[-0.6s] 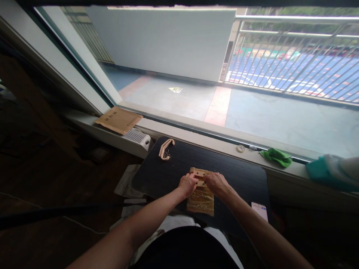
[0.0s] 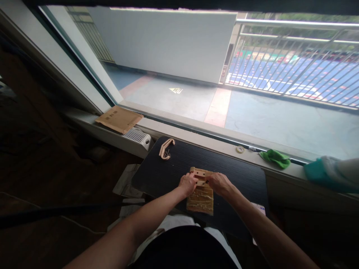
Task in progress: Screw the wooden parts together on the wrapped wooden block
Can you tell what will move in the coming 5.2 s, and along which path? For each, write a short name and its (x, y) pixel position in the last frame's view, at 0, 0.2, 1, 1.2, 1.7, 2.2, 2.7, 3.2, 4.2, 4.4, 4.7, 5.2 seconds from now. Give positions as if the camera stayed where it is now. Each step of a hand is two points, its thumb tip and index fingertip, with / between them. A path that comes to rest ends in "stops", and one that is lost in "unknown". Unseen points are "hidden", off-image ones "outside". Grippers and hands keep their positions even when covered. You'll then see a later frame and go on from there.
left hand: (195, 184)/(196, 184) (195, 184)/(196, 184) (195, 184)/(197, 181) (196, 185)/(199, 179) (199, 186)/(201, 185) (199, 188)/(203, 184) (200, 192)/(205, 185) (200, 194)/(204, 187) (193, 185)/(197, 180) (193, 183)/(197, 176) (190, 184)/(192, 178) (191, 183)/(193, 176)

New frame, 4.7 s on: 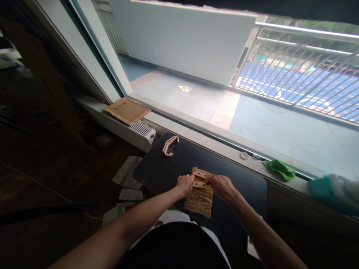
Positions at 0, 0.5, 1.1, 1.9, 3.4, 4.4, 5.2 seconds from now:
left hand: (191, 183)/(193, 178) (192, 183)/(195, 176) (199, 196)/(203, 187) stops

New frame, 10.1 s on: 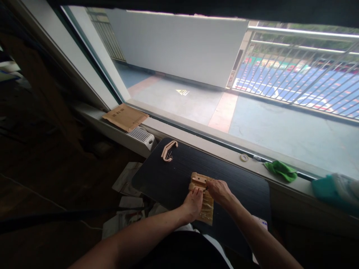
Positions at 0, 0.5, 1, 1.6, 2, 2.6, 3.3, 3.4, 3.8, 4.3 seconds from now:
small black screwdriver: (207, 188) (206, 189) (207, 190) (205, 190) (207, 190) (207, 190) (216, 200) (218, 198) (217, 190) (221, 187)
right hand: (210, 186)/(208, 189) (211, 187)/(208, 189) (211, 187)/(208, 190) (210, 186)/(207, 189) (211, 187)/(208, 189) (211, 187)/(207, 191) (218, 202)/(216, 201) (218, 201)/(215, 198) (216, 194)/(214, 190) (220, 190)/(218, 187)

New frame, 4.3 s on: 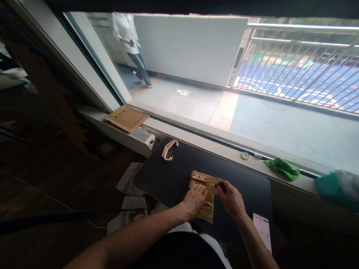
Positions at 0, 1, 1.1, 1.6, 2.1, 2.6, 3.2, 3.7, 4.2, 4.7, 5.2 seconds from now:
small black screwdriver: (220, 185) (221, 182) (222, 178) (225, 171) hidden hidden (226, 176) (219, 181) (214, 184) stops
left hand: (202, 201)/(207, 191) (200, 181)/(197, 174) (199, 180)/(196, 176) (197, 191)/(199, 175) (205, 184)/(202, 181) (195, 194)/(200, 185) (203, 190)/(204, 185) (203, 200)/(203, 188) (201, 200)/(203, 189) (201, 208)/(205, 200) (200, 206)/(202, 194)
right hand: (220, 187)/(218, 185) (218, 182)/(217, 181) (220, 178)/(219, 177) (224, 173)/(222, 170) (212, 190)/(211, 183) (216, 191)/(211, 181) (224, 177)/(222, 177) (214, 179)/(214, 182) (210, 185)/(209, 187) stops

